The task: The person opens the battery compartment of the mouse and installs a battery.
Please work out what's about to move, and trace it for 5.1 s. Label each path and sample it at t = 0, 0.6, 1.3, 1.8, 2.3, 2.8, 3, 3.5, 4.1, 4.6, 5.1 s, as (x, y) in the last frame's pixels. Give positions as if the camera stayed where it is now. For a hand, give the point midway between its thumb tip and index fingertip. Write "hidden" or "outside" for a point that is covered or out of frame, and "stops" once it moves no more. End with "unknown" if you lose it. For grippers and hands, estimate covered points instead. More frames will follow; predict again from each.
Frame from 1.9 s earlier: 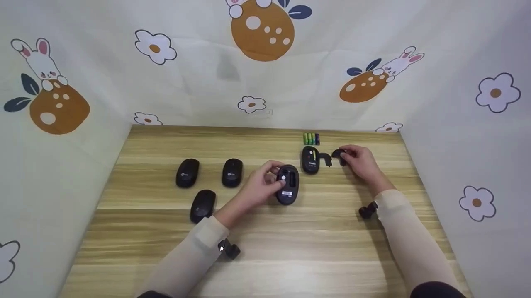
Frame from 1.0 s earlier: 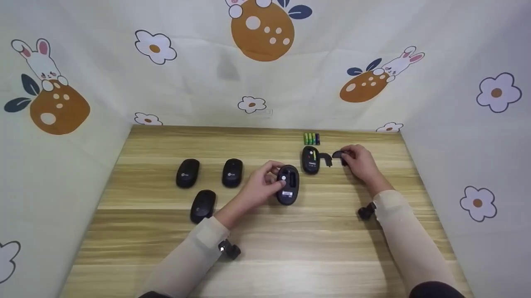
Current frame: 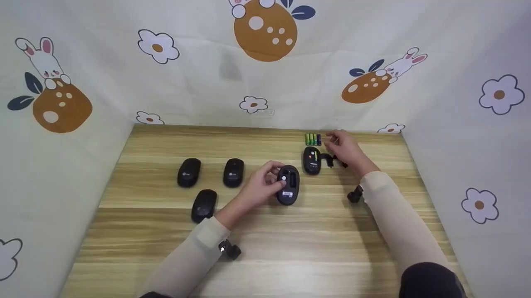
dark blue AA battery: (319, 140) (318, 138) (326, 138) (322, 143) (303, 167) (294, 178) (294, 179) (294, 177) stops
right hand: (323, 141) (315, 138) (322, 138) (320, 142) (301, 163) (290, 173) (290, 175) (289, 175) (290, 176) (291, 177) (292, 172)

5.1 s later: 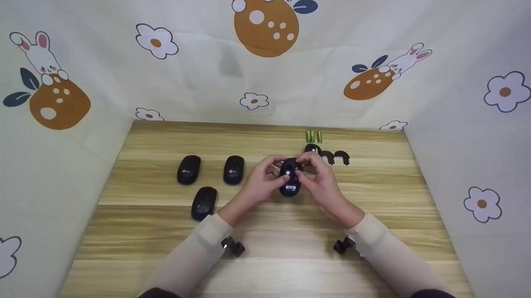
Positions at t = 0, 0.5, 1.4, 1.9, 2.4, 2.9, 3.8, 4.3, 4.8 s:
black wireless mouse with round sticker: (290, 177) (290, 178) (292, 177) (294, 171) (297, 161) stops
dark blue AA battery: (295, 171) (296, 173) (298, 171) (299, 165) (301, 155) stops
left hand: (285, 171) (285, 172) (286, 170) (287, 173) (291, 162) (290, 158) (291, 160) (291, 160) (286, 157)
right hand: (293, 169) (293, 170) (291, 181) (293, 174) (295, 163) (293, 159) (291, 161) (293, 161) (296, 160)

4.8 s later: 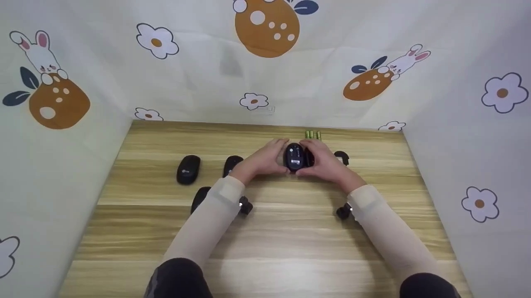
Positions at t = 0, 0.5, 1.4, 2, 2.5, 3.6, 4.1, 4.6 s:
black wireless mouse with logo: (232, 166) (232, 166) (232, 166) (233, 170) (234, 171) (266, 174) (281, 180) (282, 178)
left hand: (285, 157) (273, 159) (234, 167) (229, 171) (232, 173) (262, 175) (278, 183) (279, 179)
right hand: (295, 160) (291, 164) (250, 171) (234, 172) (232, 173) (265, 175) (279, 182) (282, 184)

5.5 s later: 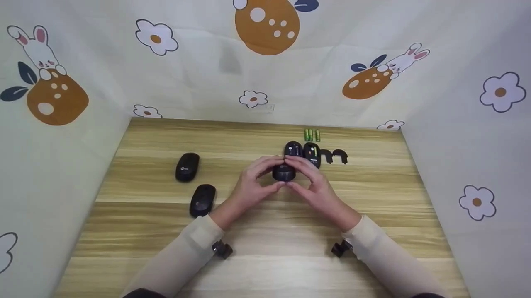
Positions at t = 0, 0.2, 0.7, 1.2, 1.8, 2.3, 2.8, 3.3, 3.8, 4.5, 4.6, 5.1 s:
black wireless mouse with logo: (284, 172) (285, 172) (286, 173) (286, 177) (284, 181) stops
black battery cover: hidden hidden hidden (286, 171) (285, 171) (286, 170) (287, 171) (287, 173) (288, 172) (292, 169) (294, 167) (312, 160)
right hand: (284, 176) (285, 175) (287, 177) (287, 175) (284, 175) (285, 173) (284, 175) (285, 177) (286, 176) (290, 171) (292, 169) (311, 162)

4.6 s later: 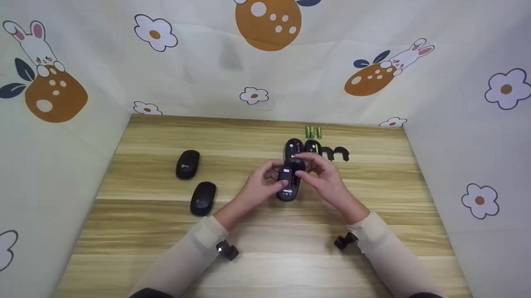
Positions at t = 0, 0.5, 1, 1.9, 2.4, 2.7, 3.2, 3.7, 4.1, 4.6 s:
black battery cover: (295, 165) (313, 157) (342, 150) (362, 150) (357, 151) stops
right hand: (293, 167) (312, 159) (339, 153) (358, 151) (354, 153) (355, 154) (356, 151) (336, 138) (318, 134) (315, 132)

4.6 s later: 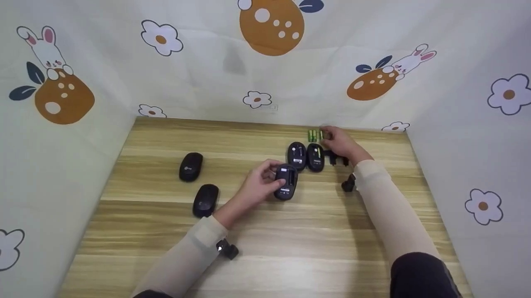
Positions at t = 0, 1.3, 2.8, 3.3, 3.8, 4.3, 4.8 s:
green AA battery: (321, 135) (317, 143) (295, 173) (296, 173) (295, 170) stops
right hand: (317, 136) (315, 143) (292, 173) (292, 175) (289, 174) (287, 181) (286, 179)

